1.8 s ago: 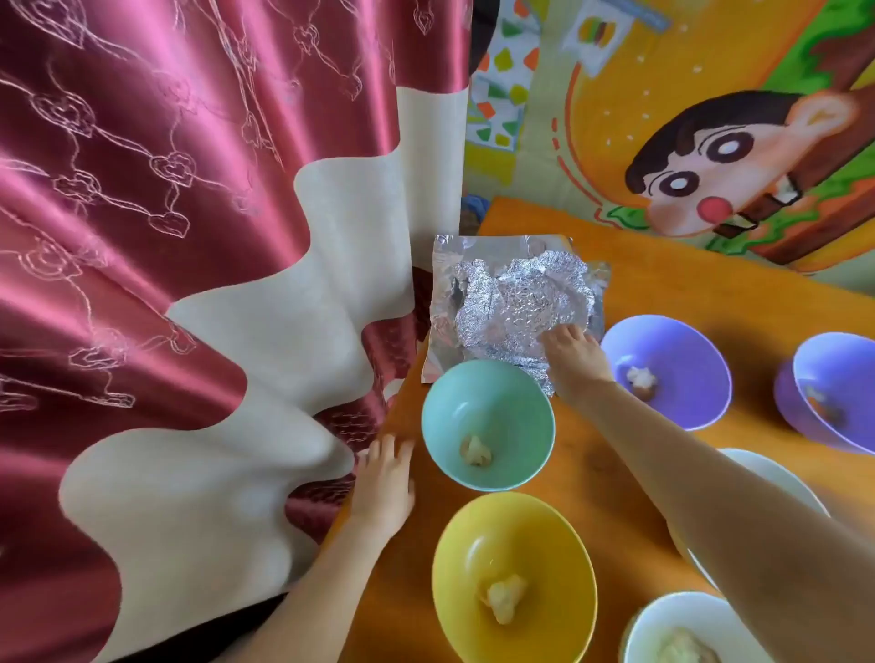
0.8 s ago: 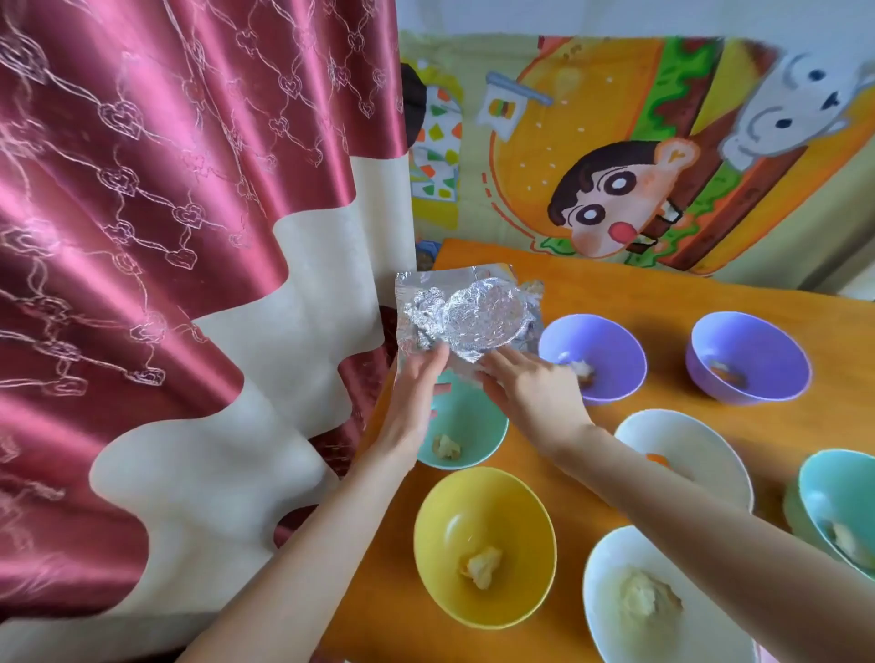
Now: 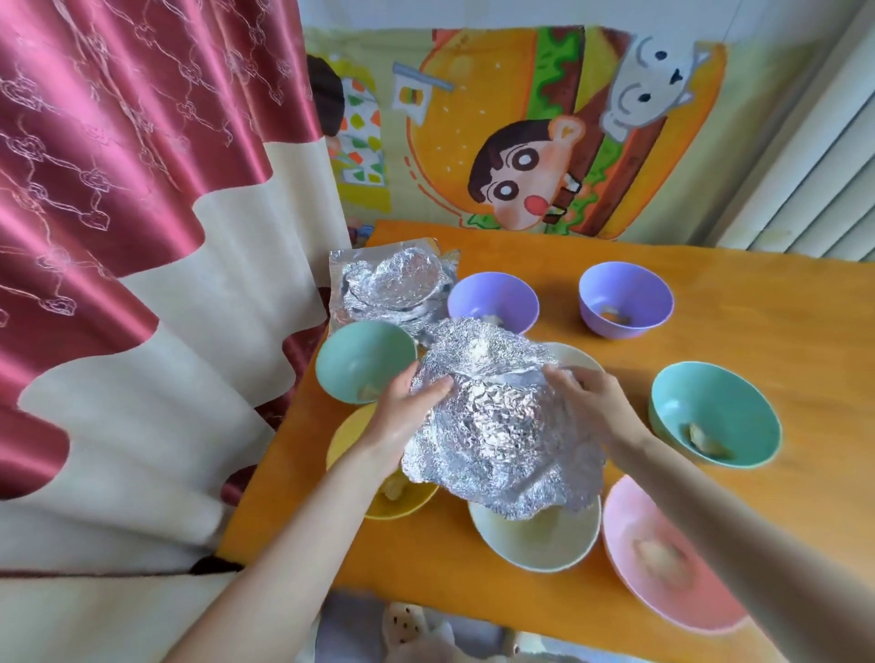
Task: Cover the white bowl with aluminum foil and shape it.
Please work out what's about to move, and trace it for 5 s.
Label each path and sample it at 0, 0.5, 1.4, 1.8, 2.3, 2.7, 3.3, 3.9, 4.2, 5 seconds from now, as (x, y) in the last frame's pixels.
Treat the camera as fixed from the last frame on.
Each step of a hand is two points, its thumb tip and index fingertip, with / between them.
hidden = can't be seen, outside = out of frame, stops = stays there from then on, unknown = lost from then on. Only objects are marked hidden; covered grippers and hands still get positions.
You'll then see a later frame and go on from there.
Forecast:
crinkled aluminum foil sheet: (500, 420) (564, 512) (603, 579) (590, 611) (606, 647) (685, 608) (695, 560) (719, 564) (718, 559) (741, 554)
left hand: (455, 369)/(419, 348) (539, 452)/(475, 435) (546, 493)/(515, 504) (556, 527)/(529, 502) (555, 547)/(558, 539) (644, 521)/(598, 503) (625, 484)/(606, 481) (637, 496)/(636, 516) (632, 504)/(633, 515) (649, 533)/(659, 553)
right hand: (540, 364)/(563, 397) (599, 444)/(607, 454) (630, 519)/(625, 517) (618, 526)/(619, 539) (648, 573)/(652, 591) (718, 533)/(735, 566) (719, 486)/(734, 512) (745, 485)/(767, 524) (736, 476)/(758, 516) (854, 574)/(870, 570)

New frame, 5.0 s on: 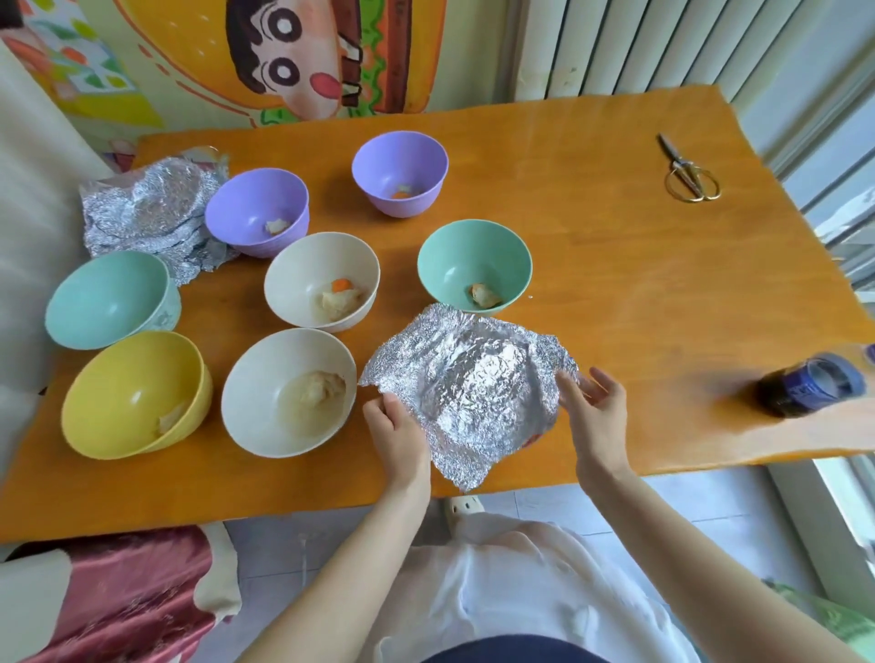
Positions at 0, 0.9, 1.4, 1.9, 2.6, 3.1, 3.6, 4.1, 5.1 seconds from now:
crinkled aluminum foil sheet: (472, 387) (493, 383) (493, 381) (495, 395) (500, 383) (497, 390) (494, 387) (488, 394) (491, 385)
left hand: (385, 392)/(398, 406) (412, 360)/(421, 362) (414, 369)/(422, 381) (405, 385)/(419, 404) (483, 322)/(489, 307) (469, 323)/(455, 317) (472, 332)/(455, 327) (455, 320)/(441, 309) (503, 392)/(491, 344)
right hand: (559, 375)/(585, 369) (555, 343)/(547, 362) (561, 330)/(572, 369) (564, 348)/(569, 368) (535, 323)/(544, 336) (538, 320)/(547, 338) (526, 317)/(530, 328) (527, 324)/(531, 335) (500, 365)/(513, 348)

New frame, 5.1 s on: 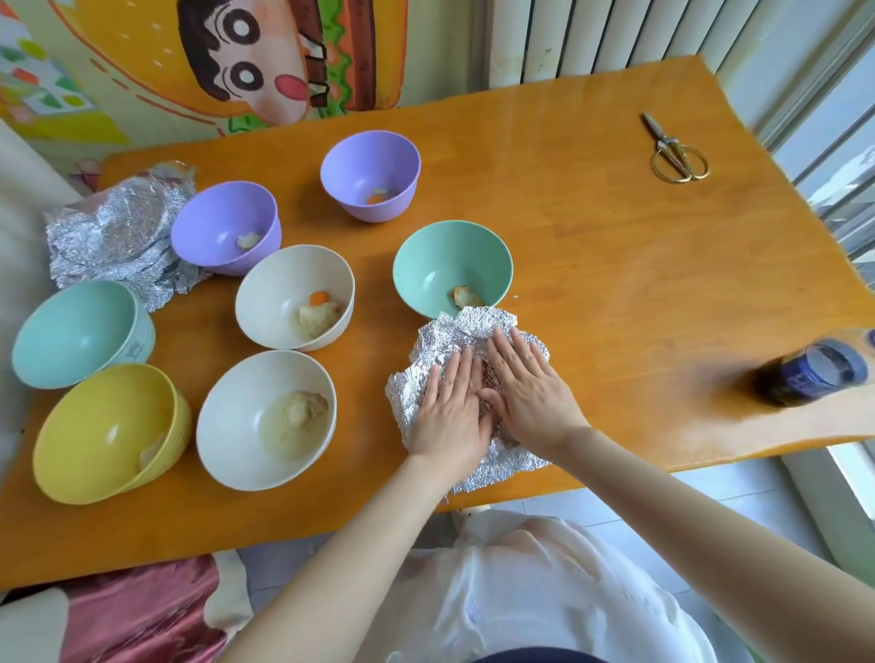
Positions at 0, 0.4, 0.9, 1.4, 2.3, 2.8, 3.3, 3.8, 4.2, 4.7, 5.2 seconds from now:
crinkled aluminum foil sheet: (476, 396) (478, 401) (480, 422) (480, 427) (472, 415) (468, 417) (488, 409) (493, 408) stops
left hand: (488, 404)/(473, 354) (465, 381)/(456, 337) (440, 357)/(446, 334) (423, 369)/(445, 342) (438, 355)/(450, 329) (424, 355)/(440, 337) (420, 392)/(414, 353) (427, 369)/(434, 338) (421, 389)/(429, 353) (425, 390)/(405, 358) (430, 372)/(445, 342)
right hand: (483, 376)/(498, 354) (477, 358)/(487, 343) (485, 351)/(481, 338) (489, 352)/(486, 350) (501, 364)/(490, 337) (526, 375)/(494, 334) (508, 337)/(493, 310) (538, 362)/(514, 325) (539, 362)/(509, 325) (532, 345)/(534, 315) (556, 376)/(538, 337)

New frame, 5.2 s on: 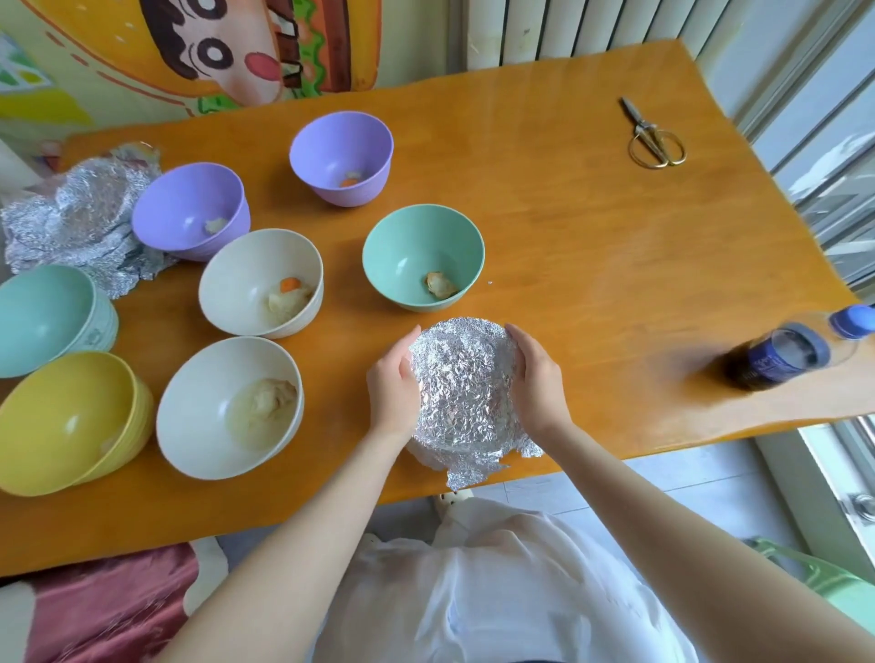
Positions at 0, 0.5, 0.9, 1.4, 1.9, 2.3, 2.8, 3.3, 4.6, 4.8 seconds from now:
crinkled aluminum foil sheet: (466, 394) (451, 394) (445, 393) (447, 395) (439, 404) (439, 408) (431, 425) (434, 419) (420, 409) (418, 399)
left hand: (399, 358)/(414, 328) (374, 390)/(375, 356) (377, 360)/(375, 329) (383, 348)/(405, 320) (377, 352)/(381, 366) (376, 354)/(376, 366) (390, 353)/(405, 340) (388, 349)/(408, 340) (354, 362)/(377, 337) (344, 362)/(356, 346)
right hand: (526, 362)/(509, 323) (477, 331)/(459, 309) (482, 330)/(483, 316) (506, 359)/(487, 330) (465, 335)/(464, 315) (448, 332)/(432, 320) (437, 349)/(423, 344) (427, 340)/(409, 346) (421, 330)/(421, 331) (429, 329)/(430, 322)

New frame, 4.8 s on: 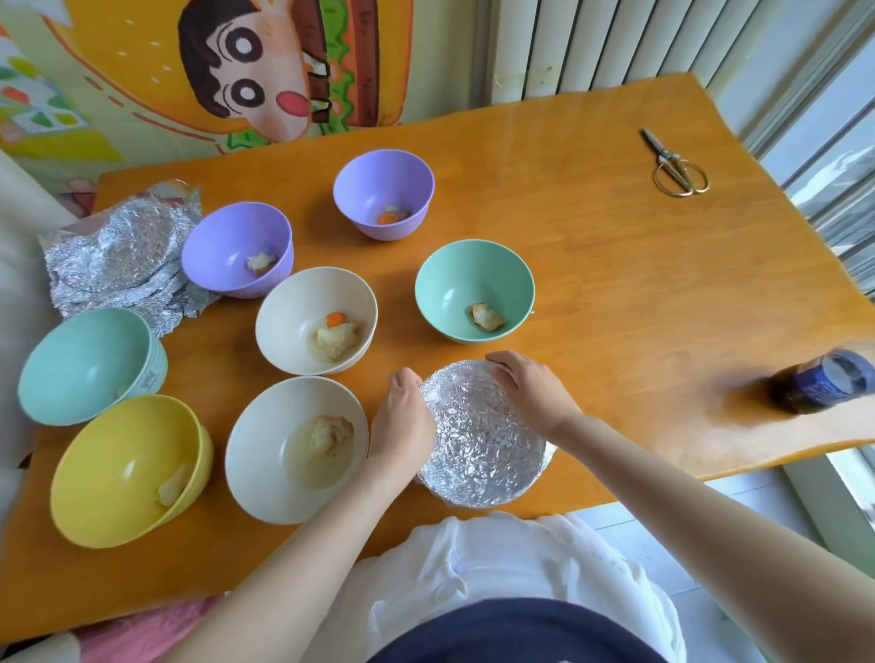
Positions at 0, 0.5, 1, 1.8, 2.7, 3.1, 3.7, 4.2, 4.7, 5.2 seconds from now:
crinkled aluminum foil sheet: (481, 435) (479, 450) (484, 458) (457, 446) (460, 452) (459, 452) (469, 446) (473, 450) (472, 449) (465, 444)
left hand: (407, 399)/(417, 383) (432, 391)/(450, 373) (426, 402)/(447, 374) (400, 399)/(410, 374) (409, 393)/(433, 370) (408, 393)/(434, 372) (421, 386)/(433, 370) (419, 388)/(435, 369) (412, 390)/(429, 371) (419, 381)/(428, 367)
right hand: (489, 365)/(486, 356) (491, 374)/(479, 377) (473, 379)/(467, 398) (465, 370)/(458, 379) (461, 371)/(447, 381) (463, 377)/(436, 380) (456, 369)/(441, 360) (450, 373)/(448, 380) (472, 375)/(469, 387) (483, 368)/(477, 359)

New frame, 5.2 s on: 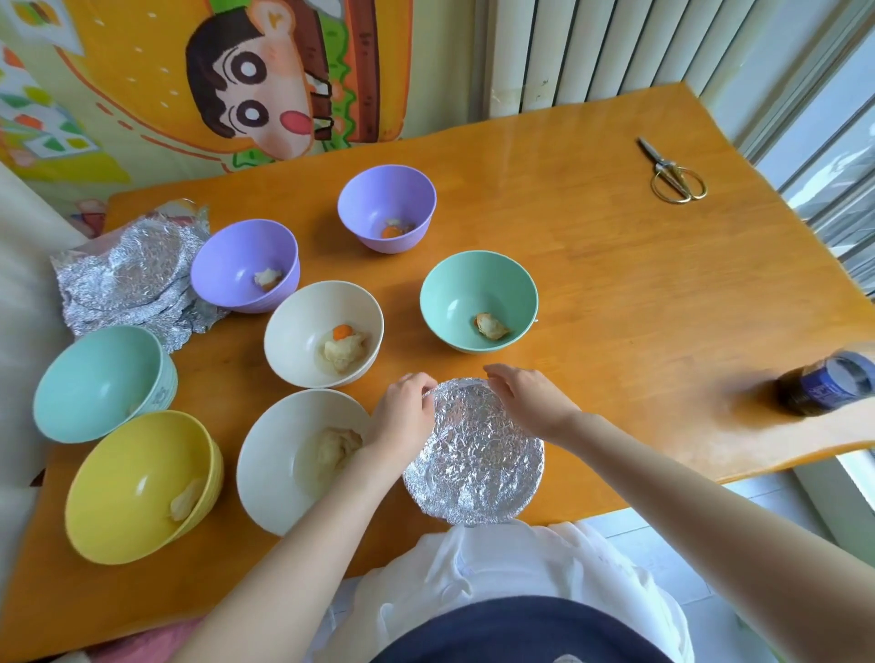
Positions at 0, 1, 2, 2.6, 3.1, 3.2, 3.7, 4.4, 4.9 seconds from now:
left hand: (426, 391)/(435, 377) (440, 390)/(470, 382) (423, 397)/(436, 382) (418, 399)/(433, 380) (412, 402)/(433, 382) (411, 405)/(435, 382) (421, 405)/(431, 386) (403, 392)/(416, 380) (426, 407)/(438, 386)
right hand: (490, 377)/(483, 368) (478, 382)/(471, 392) (467, 386)/(458, 391) (467, 386)/(451, 389) (477, 393)/(493, 412) (478, 394)/(495, 413) (462, 388)/(465, 408) (476, 375)/(470, 374) (479, 381)/(472, 385)

